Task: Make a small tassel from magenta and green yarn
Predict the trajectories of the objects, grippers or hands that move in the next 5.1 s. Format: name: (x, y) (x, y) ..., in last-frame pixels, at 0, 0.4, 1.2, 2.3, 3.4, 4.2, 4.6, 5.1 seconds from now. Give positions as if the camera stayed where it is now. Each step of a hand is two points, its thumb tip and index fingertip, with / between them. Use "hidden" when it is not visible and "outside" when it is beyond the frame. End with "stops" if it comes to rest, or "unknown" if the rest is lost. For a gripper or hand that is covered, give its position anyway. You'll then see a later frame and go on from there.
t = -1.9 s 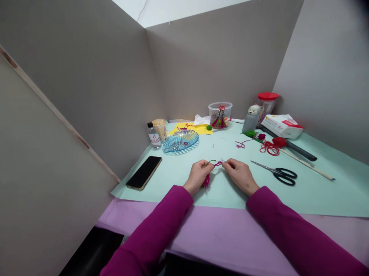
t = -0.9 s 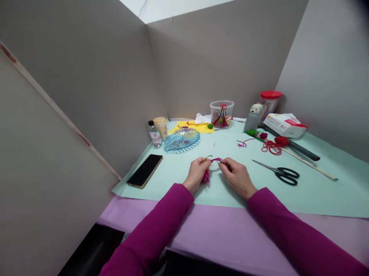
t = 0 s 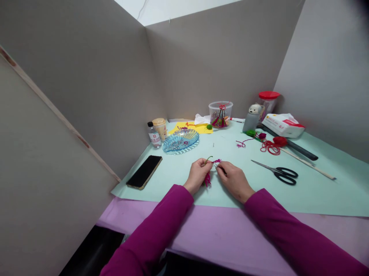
thin metal needle: (216, 165) (216, 164) (221, 161) hidden (217, 165) (222, 159) (217, 164) hidden
right hand: (218, 169)/(217, 171) (219, 169)/(217, 172) (223, 164)/(222, 166) (218, 169)/(218, 172) (219, 168)/(218, 171) (222, 165)/(222, 169) (220, 167)/(221, 170) (220, 169)/(220, 172)

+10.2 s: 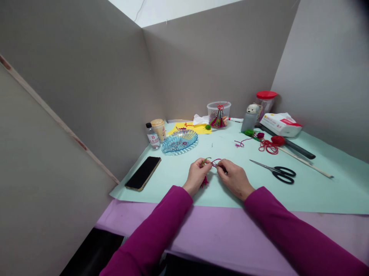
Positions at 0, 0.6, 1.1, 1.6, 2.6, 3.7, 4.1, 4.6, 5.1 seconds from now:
thin metal needle: (216, 166) (216, 166) (216, 166) (224, 157) (225, 159) (217, 164) (219, 162) hidden hidden
right hand: (219, 168)/(218, 170) (219, 169)/(218, 171) (219, 169)/(218, 171) (227, 162)/(226, 164) (225, 160)/(225, 163) (219, 167)/(218, 170) (219, 165)/(220, 169) (217, 168)/(217, 172) (217, 168)/(217, 171)

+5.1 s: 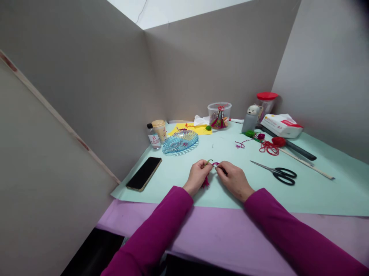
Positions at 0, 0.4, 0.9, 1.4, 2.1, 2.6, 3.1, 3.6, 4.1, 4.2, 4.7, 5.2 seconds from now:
thin metal needle: hidden hidden (216, 166) (219, 163) (225, 159) (226, 159) (227, 159) (223, 159) hidden hidden hidden hidden
right hand: (218, 169)/(218, 172) (218, 169)/(218, 173) (219, 168)/(218, 171) (221, 166)/(221, 169) (225, 161)/(225, 167) unknown

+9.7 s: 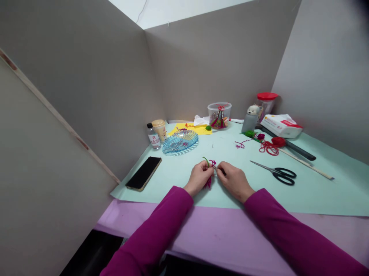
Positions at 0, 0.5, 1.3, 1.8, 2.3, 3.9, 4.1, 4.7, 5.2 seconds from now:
thin metal needle: (216, 168) (240, 153) (234, 159) hidden hidden (233, 158) (242, 153) (225, 160) (221, 163)
right hand: (218, 170)/(218, 173) (238, 156)/(238, 159) (232, 161)/(232, 159) (218, 169)/(219, 174) (219, 168)/(220, 170) (230, 158)/(231, 164) (237, 154)/(235, 156) (221, 165)/(223, 170) (217, 167)/(223, 174)

